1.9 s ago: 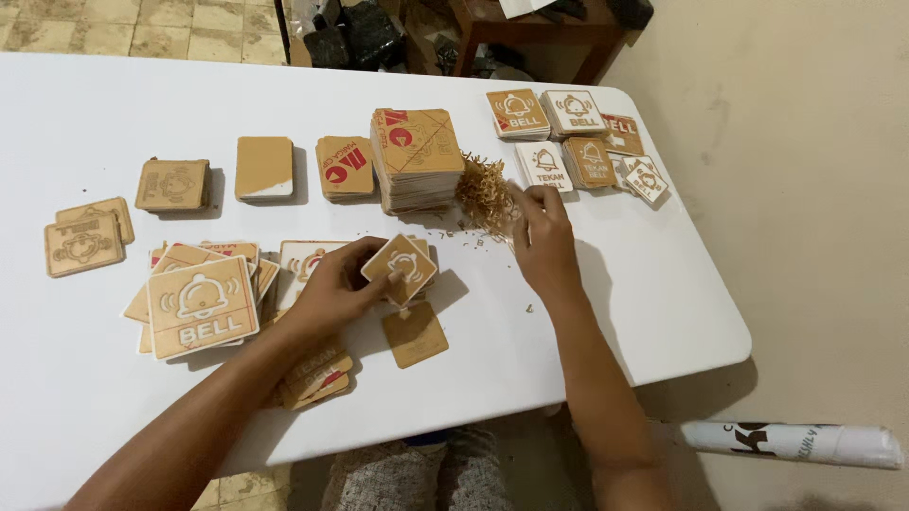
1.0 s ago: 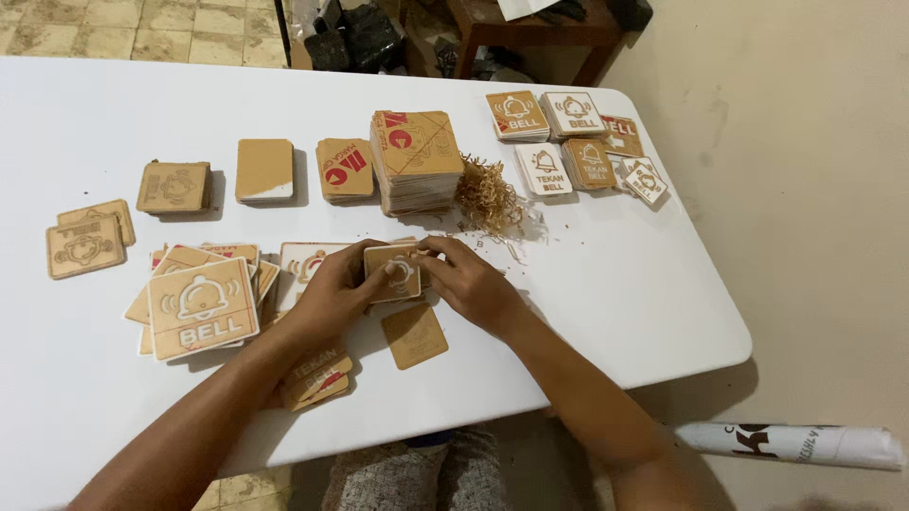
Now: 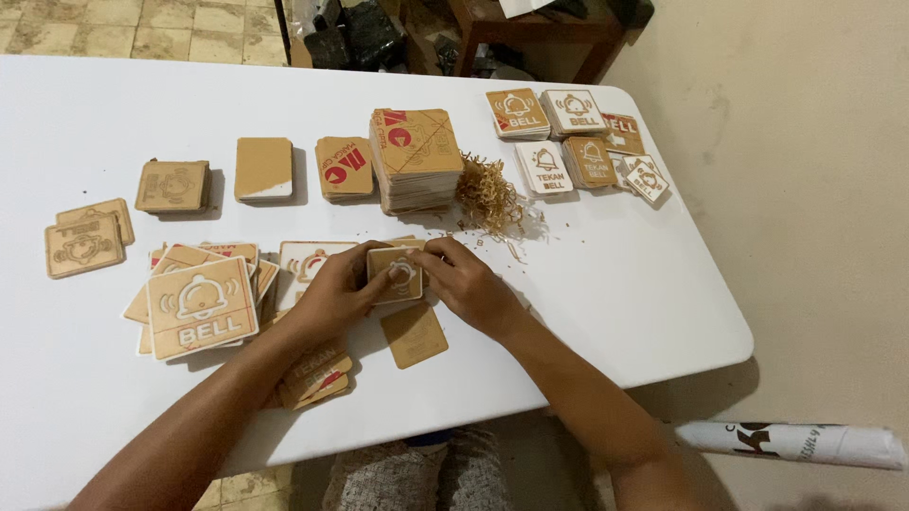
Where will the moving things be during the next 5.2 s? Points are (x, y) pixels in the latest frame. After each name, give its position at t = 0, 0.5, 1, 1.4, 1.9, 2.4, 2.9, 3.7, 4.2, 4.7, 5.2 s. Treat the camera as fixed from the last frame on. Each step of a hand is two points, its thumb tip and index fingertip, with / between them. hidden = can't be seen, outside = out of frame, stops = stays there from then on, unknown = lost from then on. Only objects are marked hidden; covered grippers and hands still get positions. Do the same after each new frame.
left hand: (400, 271)/(405, 258) (392, 267)/(399, 250) (390, 271)/(393, 242) (401, 290)/(407, 252) (398, 293)/(399, 243) (392, 266)/(401, 252) (397, 268)/(404, 253) (398, 274)/(405, 258) (397, 266)/(404, 253) (397, 276)/(406, 258) (397, 278)/(407, 261)
right hand: (431, 269)/(409, 256) (463, 243)/(450, 238) (511, 207)/(512, 172) (419, 292)/(422, 246) (492, 212)/(490, 195) (449, 251)/(430, 212) (428, 268)/(413, 260) (424, 274)/(411, 267) (425, 275)/(415, 266) (425, 276)/(412, 268) (424, 274)/(407, 267)

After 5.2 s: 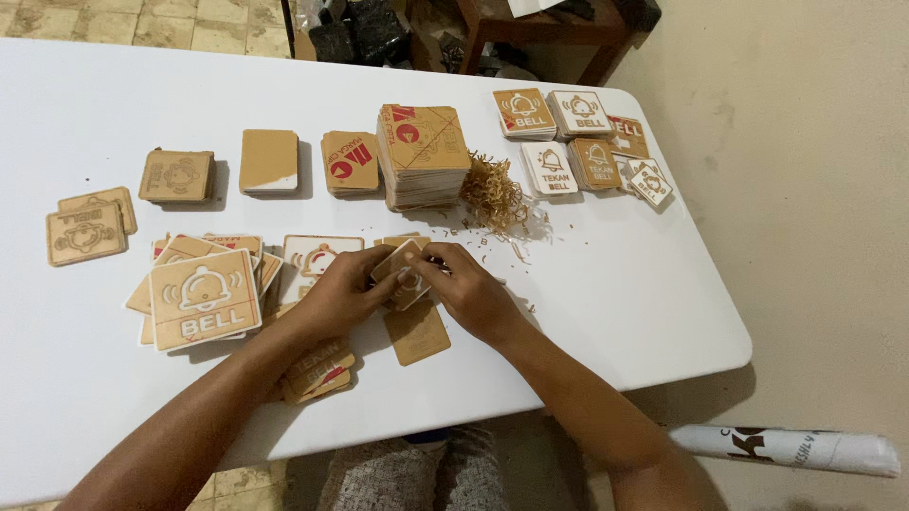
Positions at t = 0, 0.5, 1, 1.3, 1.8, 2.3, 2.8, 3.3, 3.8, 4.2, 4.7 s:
left hand: (402, 275)/(412, 259) (399, 281)/(407, 255) (402, 272)/(407, 265) (402, 271)/(405, 270) (402, 276)/(408, 276) (402, 274)/(406, 274) (407, 273)/(411, 275) (404, 277)/(407, 277) (404, 281)/(408, 279) (403, 268)/(408, 265) (403, 276)/(407, 258)
right hand: (430, 271)/(413, 264) (485, 231)/(471, 211) (498, 227)/(488, 201) (430, 274)/(414, 260) (425, 279)/(413, 270) (428, 278)/(413, 271) (428, 279)/(418, 272) (426, 280)/(419, 274) (429, 280)/(411, 271) (514, 216)/(502, 192) (510, 213)/(502, 190)

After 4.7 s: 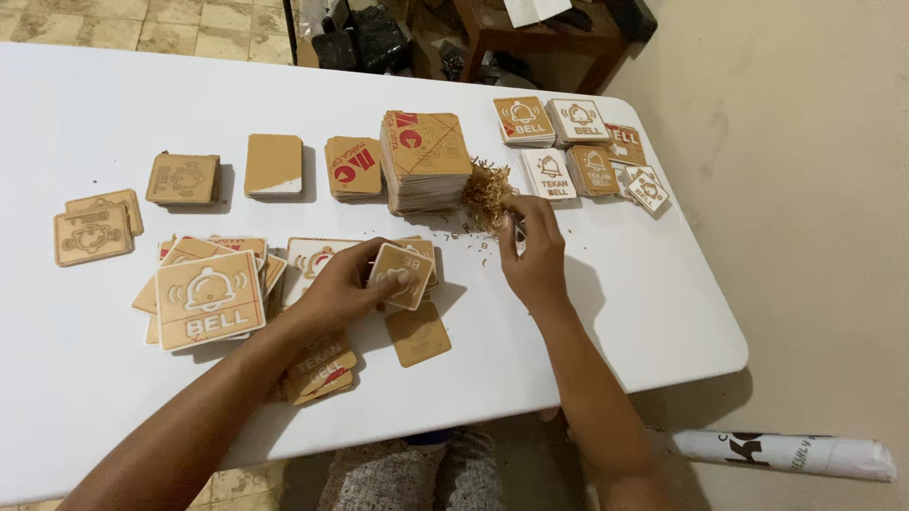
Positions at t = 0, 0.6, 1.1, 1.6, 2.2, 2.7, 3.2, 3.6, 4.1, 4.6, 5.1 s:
left hand: (406, 279)/(409, 261) (407, 280)/(408, 264) (409, 280)/(411, 265) (404, 280)/(407, 263) (407, 280)/(410, 260) (391, 264)/(399, 254) (401, 277)/(409, 255) (403, 277)/(409, 255) (405, 280)/(410, 259) (401, 281)/(409, 259) (392, 256)/(406, 255)
right hand: (511, 217)/(503, 195) (431, 279)/(420, 271) (430, 281)/(421, 275) (431, 282)/(417, 270) (468, 245)/(452, 233) (523, 212)/(515, 184) (431, 275)/(417, 264) (429, 279)/(413, 269) (427, 279)/(416, 271) (445, 266)/(430, 258) (498, 222)/(507, 193)

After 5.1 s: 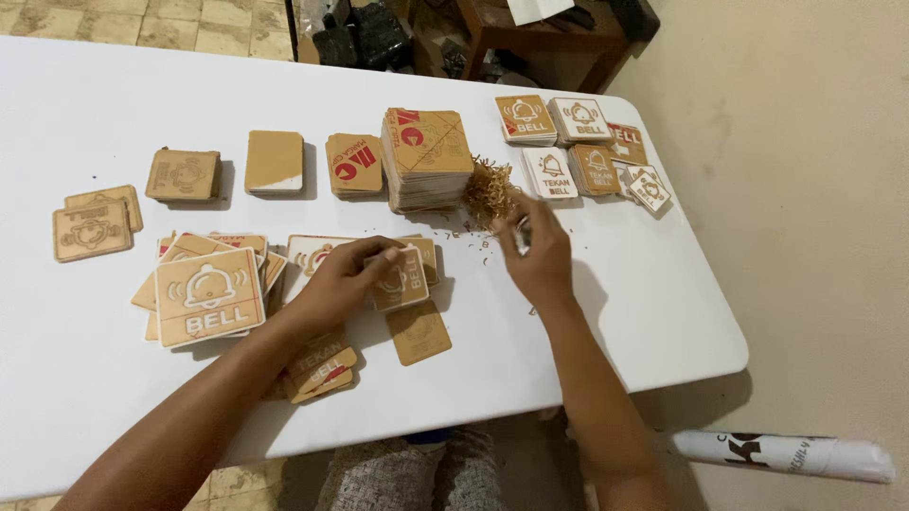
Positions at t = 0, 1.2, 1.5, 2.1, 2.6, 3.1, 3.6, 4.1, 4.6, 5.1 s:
small square bell sign with brown paper and white border: (398, 278) (425, 250) (414, 262) (413, 256) (415, 257) (415, 251) (415, 251) (415, 251) hidden hidden
small square sign covered in brown paper: (418, 332) (418, 332) (418, 332) (418, 332) (420, 331) (425, 348) (428, 342) (396, 270) (394, 260) (390, 260)
left hand: (395, 254)/(408, 253) (384, 246)/(386, 215) (389, 254)/(408, 234) (398, 283)/(420, 272) (400, 279)/(420, 268) (415, 286)/(426, 281) (394, 279)/(422, 262) (400, 283)/(404, 250) (404, 270)/(410, 242) (404, 273)/(401, 241)
right hand: (501, 221)/(510, 192) (429, 277)/(451, 222) (422, 298)/(437, 237) (444, 358)/(437, 308) (442, 355)/(432, 307) (454, 369)/(450, 327) (462, 365)/(434, 312) (436, 266)/(409, 220) (418, 259)/(408, 253) (422, 270)/(414, 267)

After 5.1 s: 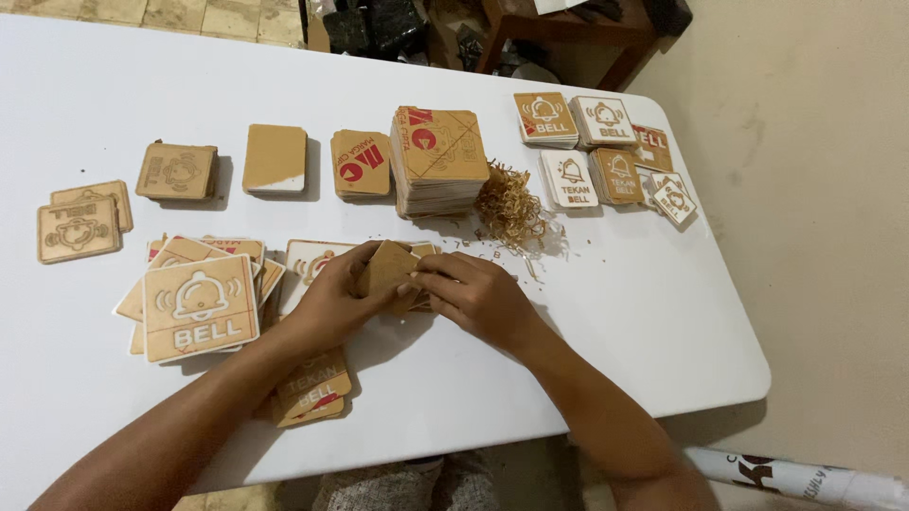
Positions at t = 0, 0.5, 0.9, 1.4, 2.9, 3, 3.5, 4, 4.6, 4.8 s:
left hand: (407, 291)/(406, 253) (403, 291)/(406, 260) (406, 300)/(412, 259) (418, 321)/(404, 233) stops
right hand: (427, 288)/(419, 285) (428, 292)/(419, 287) (428, 292)/(420, 287) (432, 292)/(419, 280) (428, 303)/(407, 293) (427, 305)/(405, 299) (439, 290)/(421, 282) (551, 212)/(533, 197) (520, 225)/(509, 204) (446, 284)/(433, 273)

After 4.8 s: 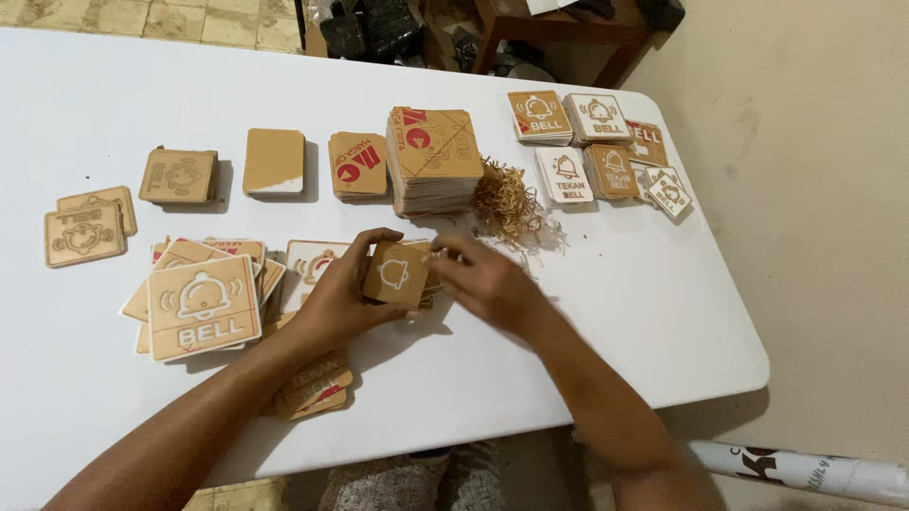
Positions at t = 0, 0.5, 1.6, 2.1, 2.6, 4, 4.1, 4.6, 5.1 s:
right hand: (443, 280)/(429, 268) (424, 292)/(415, 283) (427, 294)/(414, 283) (420, 300)/(408, 290) (416, 302)/(407, 293) (416, 296)/(405, 291) (415, 301)/(402, 290) (428, 280)/(410, 267) (547, 207)/(531, 165)

